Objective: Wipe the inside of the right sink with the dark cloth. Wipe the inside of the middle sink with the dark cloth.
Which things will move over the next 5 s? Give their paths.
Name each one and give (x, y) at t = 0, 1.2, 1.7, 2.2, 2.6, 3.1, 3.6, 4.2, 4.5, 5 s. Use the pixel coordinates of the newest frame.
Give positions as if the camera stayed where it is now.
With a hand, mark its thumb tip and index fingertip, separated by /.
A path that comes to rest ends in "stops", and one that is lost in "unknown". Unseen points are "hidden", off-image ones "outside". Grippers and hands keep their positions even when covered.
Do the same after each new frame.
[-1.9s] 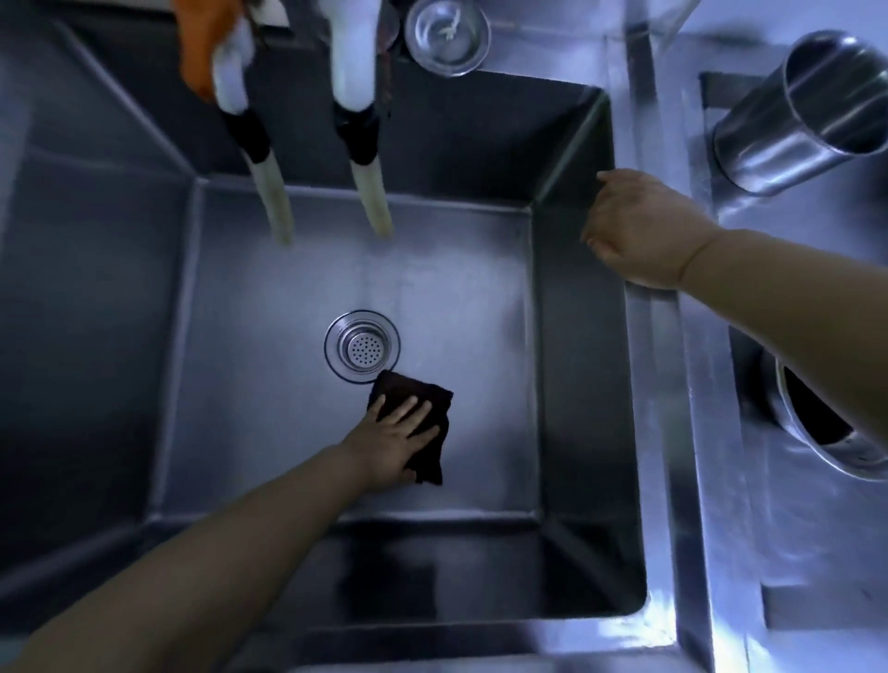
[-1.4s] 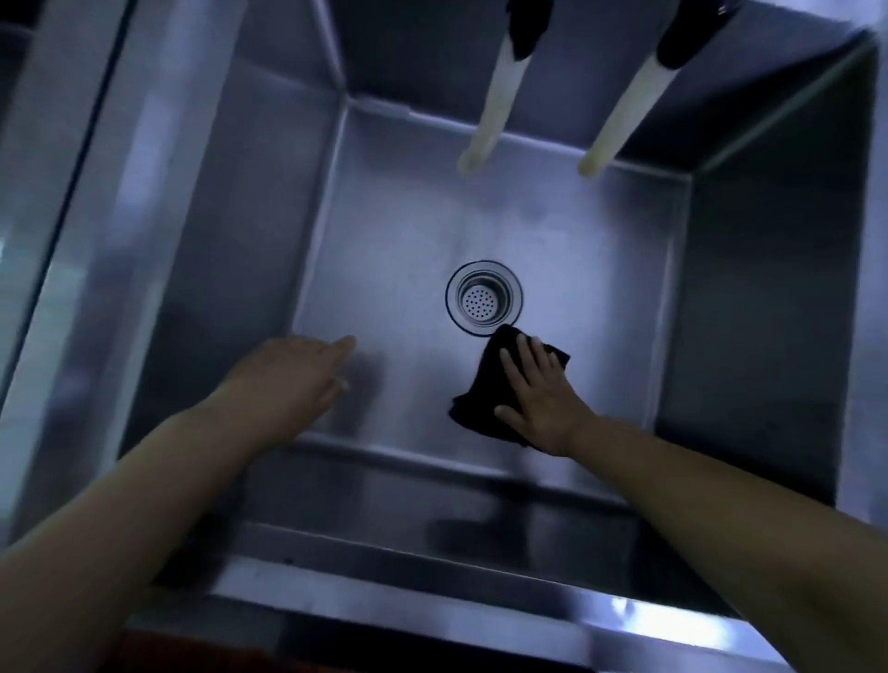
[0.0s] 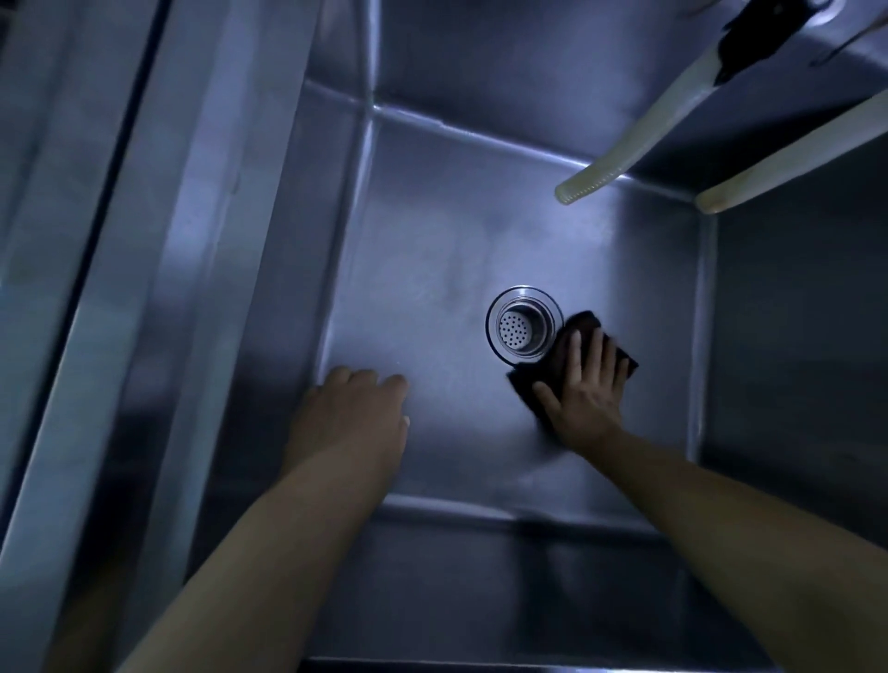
dark brown cloth: (572, 368) (624, 472) hidden hidden hidden outside outside (86, 290) (123, 209) (138, 109)
left hand: (407, 398)/(402, 373) (474, 515)/(472, 455) unknown
right hand: (534, 382)/(573, 342) (647, 502)/(614, 445) unknown

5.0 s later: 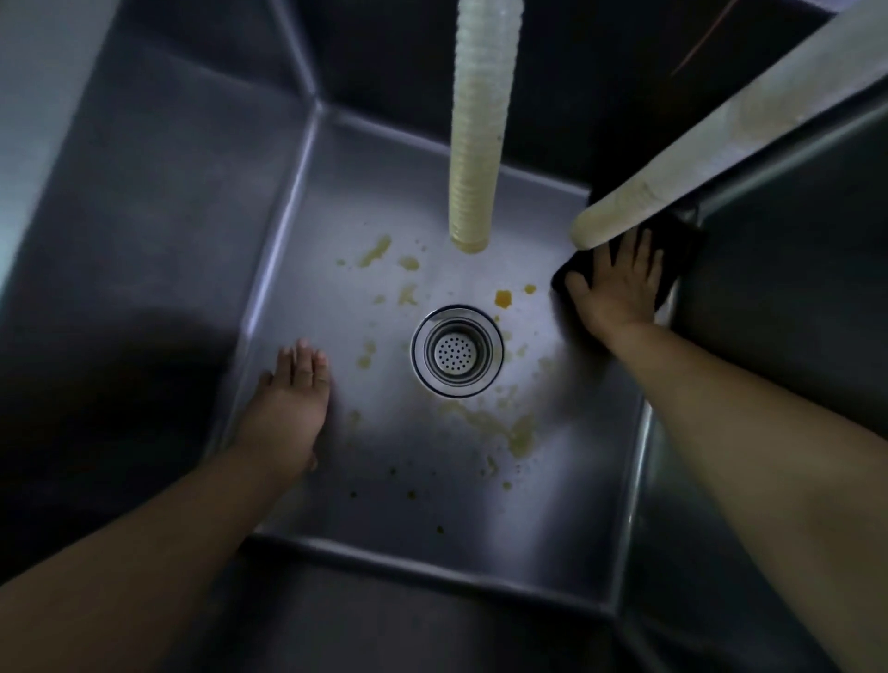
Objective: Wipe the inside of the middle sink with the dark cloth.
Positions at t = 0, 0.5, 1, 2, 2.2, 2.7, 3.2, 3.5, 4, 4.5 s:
dark brown cloth: (627, 268) (542, 458) (565, 285) (562, 293) (494, 248) (350, 232) (608, 271) (577, 233) (360, 147) (389, 242)
left hand: (308, 459)/(312, 348) (311, 463)/(314, 349) (305, 459)/(310, 346) (307, 458)/(312, 347) (307, 455)/(310, 346) (302, 452)/(310, 344) (306, 456)/(309, 346) (300, 394)/(306, 336) (279, 386)/(306, 333) (304, 455)/(308, 343)
right hand: (570, 277)/(603, 226) (476, 499)/(524, 428) (502, 296)/(570, 260) (512, 297)/(571, 267) (447, 266)/(495, 220) (326, 271)/(315, 211) (570, 283)/(604, 240) (542, 206)/(597, 195) (304, 169)/(350, 123) (376, 286)/(363, 225)

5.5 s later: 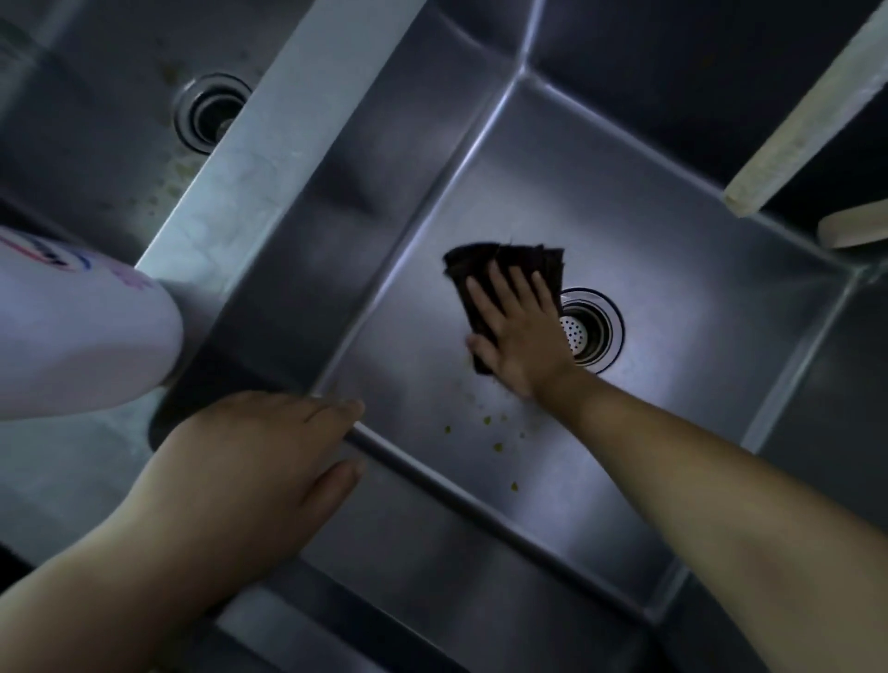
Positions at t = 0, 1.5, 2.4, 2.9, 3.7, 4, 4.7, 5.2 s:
dark brown cloth: (505, 296) (385, 367) (444, 360) (570, 460) (396, 397) (490, 503) (372, 475) (630, 654)
left hand: (349, 469)/(343, 420) (344, 435)/(314, 449) (338, 437)/(296, 460) (340, 429)/(299, 463) (329, 435)/(319, 439) (330, 431)/(322, 432) (326, 441)/(321, 429) (339, 433)/(316, 444)
right hand: (472, 336)/(474, 281) (378, 430)/(340, 390) (430, 404)/(411, 356) (547, 498)/(532, 440) (377, 447)/(343, 415) (487, 531)/(463, 492) (379, 516)/(341, 464) (588, 605)/(558, 616)

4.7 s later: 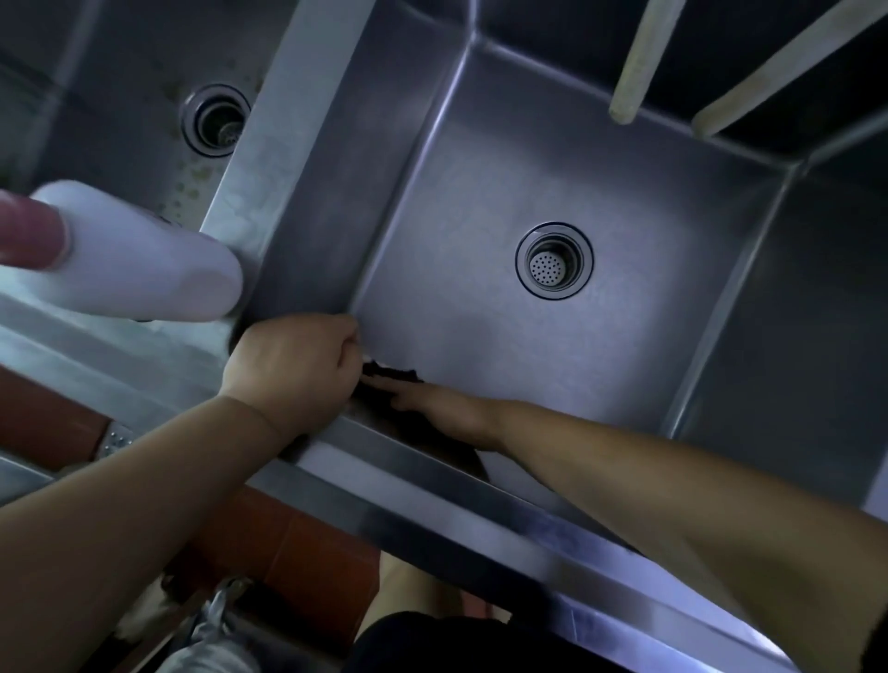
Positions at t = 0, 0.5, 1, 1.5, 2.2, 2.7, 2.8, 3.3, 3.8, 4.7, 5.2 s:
dark brown cloth: (393, 384) (603, 479) (512, 456) (600, 465) (527, 373) (614, 290) (600, 338) (635, 262) (504, 150) (619, 352) (631, 398)
left hand: (352, 339)/(347, 341) (361, 338)/(345, 352) (382, 350)/(371, 344) (464, 348)/(451, 336) (464, 332)/(460, 311) (477, 353)/(492, 258) (480, 360)/(493, 256) stops
right hand: (402, 411)/(367, 380) (566, 446)/(550, 468) (514, 472)/(486, 439) (599, 480)/(594, 469) (513, 400)/(504, 362) (571, 307)/(597, 262) (556, 363)/(582, 314) (590, 273)/(629, 240) (469, 169)/(493, 117) (581, 345)/(629, 333) (635, 354)/(665, 405)

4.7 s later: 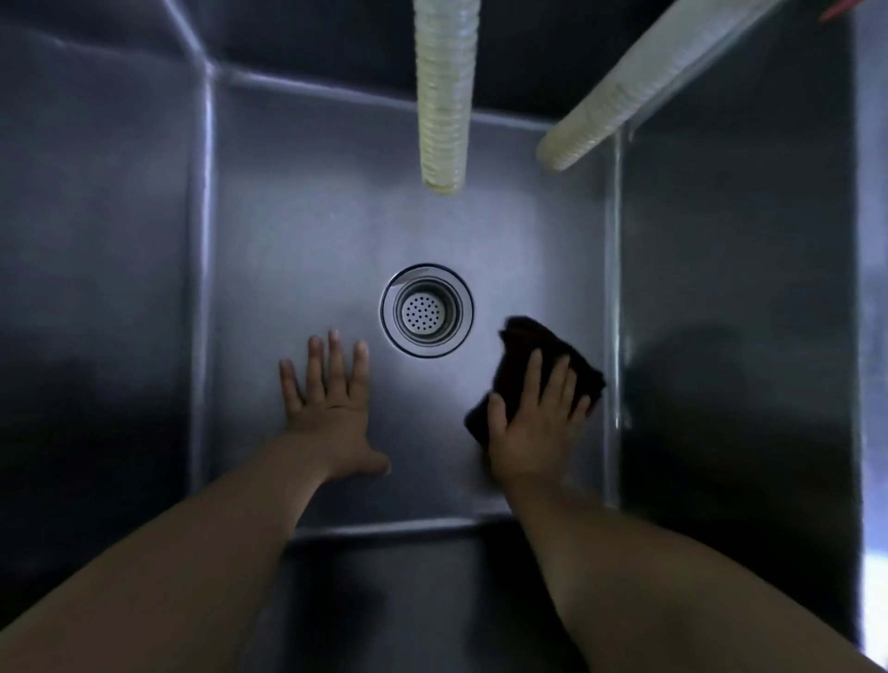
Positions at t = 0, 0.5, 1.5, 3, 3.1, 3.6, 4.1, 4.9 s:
dark brown cloth: (536, 384) (565, 425) (336, 151) (256, 306) (264, 378) (328, 335) (332, 297) (455, 408)
left hand: (396, 473)/(348, 334) (399, 475)/(351, 335) (384, 464)/(346, 333) outside/(198, 595) outside/(202, 596) (189, 670)/(204, 596) (188, 644)/(197, 613) (190, 654)/(189, 638)
right hand: (495, 394)/(537, 358) (552, 377)/(598, 416) (295, 186)/(309, 112) (227, 369)/(198, 301) (248, 444)/(204, 392) (352, 380)/(303, 339) (316, 349)/(291, 284) (434, 455)/(412, 400)

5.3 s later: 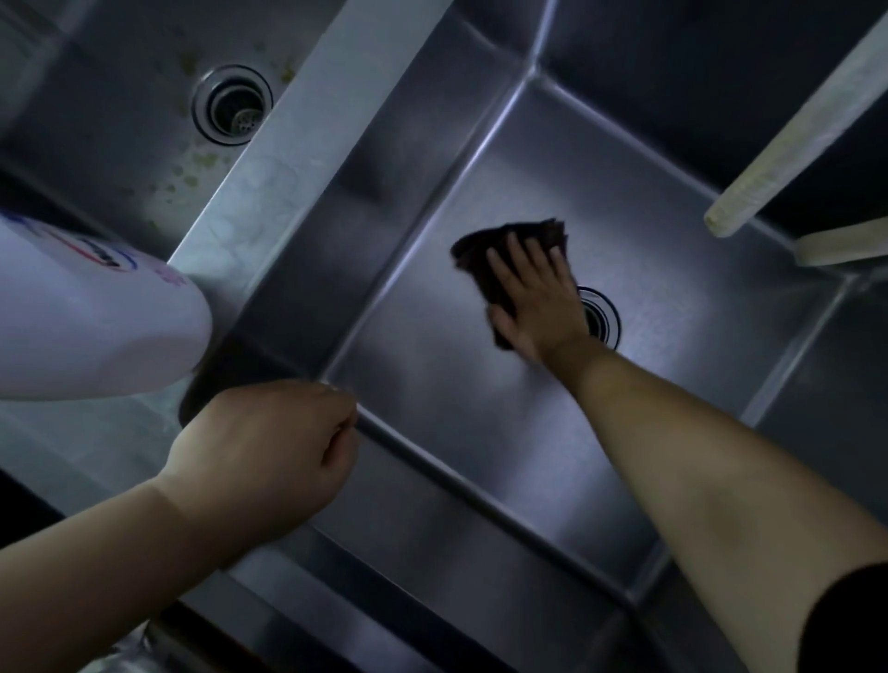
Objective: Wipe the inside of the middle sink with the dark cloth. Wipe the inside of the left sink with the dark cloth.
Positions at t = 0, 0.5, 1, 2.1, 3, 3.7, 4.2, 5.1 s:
dark brown cloth: (515, 273) (636, 361) (507, 436) (528, 184) (678, 379) (555, 542) outside outside
left hand: (349, 429)/(327, 442) (351, 433)/(329, 443) (348, 434)/(323, 439) (342, 431)/(306, 454) (344, 430)/(316, 448) (343, 431)/(331, 439) outside unknown
right hand: (495, 307)/(494, 253) (587, 383)/(617, 342) (490, 492)/(485, 435) (485, 208)/(508, 158) (625, 381)/(674, 351) (576, 567)/(538, 506) outside outside

